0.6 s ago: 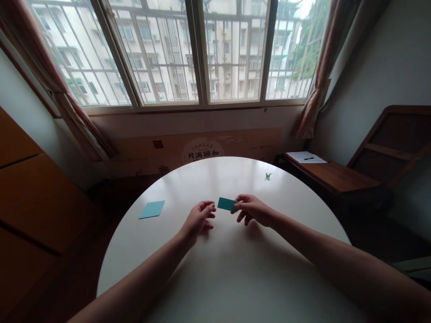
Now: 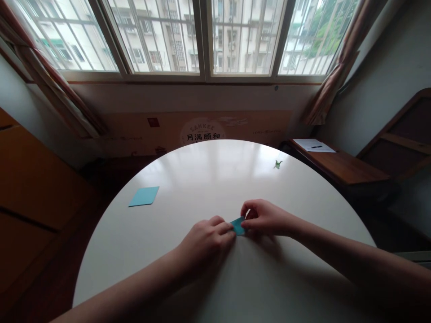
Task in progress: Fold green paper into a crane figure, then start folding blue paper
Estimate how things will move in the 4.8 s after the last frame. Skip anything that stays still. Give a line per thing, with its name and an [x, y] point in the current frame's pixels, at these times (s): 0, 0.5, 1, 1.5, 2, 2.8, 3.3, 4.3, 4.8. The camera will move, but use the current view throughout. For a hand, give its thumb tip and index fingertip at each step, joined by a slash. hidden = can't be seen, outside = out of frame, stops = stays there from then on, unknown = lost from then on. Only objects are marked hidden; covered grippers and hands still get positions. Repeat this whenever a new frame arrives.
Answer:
folded blue paper: [238, 227] [241, 243] [240, 241] [237, 239] [240, 236] [242, 235] [242, 237] [244, 245] [244, 246]
left hand: [231, 238]/[238, 239] [227, 239]/[233, 250] [229, 236]/[234, 240] [232, 243]/[237, 242] [232, 259]/[243, 260] [242, 252]/[240, 253] [233, 260]/[241, 261] [242, 290]/[250, 287] unknown
right hand: [243, 226]/[242, 221] [251, 236]/[241, 232] [255, 244]/[244, 242] [248, 244]/[243, 244] [249, 249]/[247, 252] [246, 246]/[247, 248] [249, 248]/[248, 251] [250, 248]/[256, 250] [251, 247]/[258, 248]

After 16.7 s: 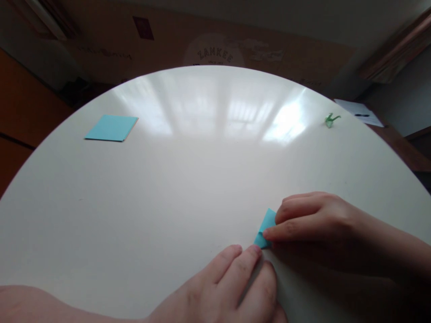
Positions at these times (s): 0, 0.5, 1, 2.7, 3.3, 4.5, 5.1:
folded blue paper: [266, 229] [266, 228] [267, 227] [274, 230] [264, 241] [267, 192] [289, 201]
right hand: [283, 239]/[266, 247] [280, 243]/[265, 248] [279, 244]/[266, 250] [301, 237]/[290, 237] [282, 255]/[271, 245] [280, 192]/[273, 188] [288, 194]/[284, 193]

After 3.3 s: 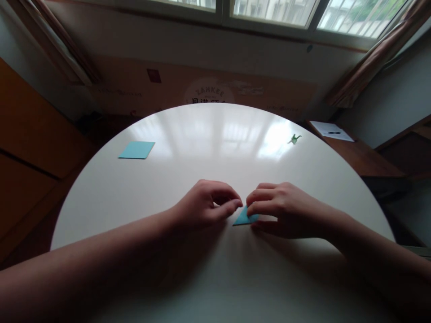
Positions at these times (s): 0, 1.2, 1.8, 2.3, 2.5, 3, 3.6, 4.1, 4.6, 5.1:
folded blue paper: [245, 217] [247, 186] [253, 185] [250, 199] [252, 200] [253, 203] [255, 181] [249, 196] [252, 189] [265, 173]
left hand: [240, 203]/[241, 209] [233, 186]/[236, 189] [242, 179]/[243, 180] [249, 185]/[243, 189] [251, 185]/[246, 189] [250, 182]/[243, 187] [246, 173]/[240, 178] [238, 193]/[242, 194] [234, 191]/[236, 194] [232, 167]/[229, 171]
right hand: [256, 224]/[250, 220] [254, 185]/[251, 183] [251, 179]/[251, 181] [247, 188]/[248, 190] [249, 192]/[249, 194] [253, 193]/[254, 197] [255, 176]/[255, 179] [244, 193]/[244, 194] [253, 186]/[252, 190] [266, 164]/[267, 170]

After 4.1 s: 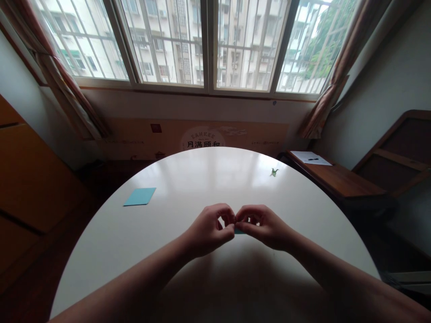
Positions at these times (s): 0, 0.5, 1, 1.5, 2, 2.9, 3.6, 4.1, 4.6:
folded blue paper: [239, 230] [240, 224] [249, 209] [240, 207] [240, 206] [233, 215] [234, 221] [232, 220] [231, 224]
left hand: [231, 228]/[233, 228] [227, 227]/[228, 229] [223, 207]/[222, 210] [232, 209]/[229, 217] [231, 210]/[223, 221] [234, 211]/[232, 211] [230, 216]/[228, 214] [228, 221]/[230, 221] [224, 223]/[228, 223]
right hand: [234, 227]/[235, 228] [240, 221]/[240, 224] [248, 202]/[250, 205] [238, 212]/[239, 212] [239, 211]/[239, 213] [244, 213]/[237, 202] [242, 214]/[238, 213] [236, 220]/[239, 221] [237, 224]/[234, 223]

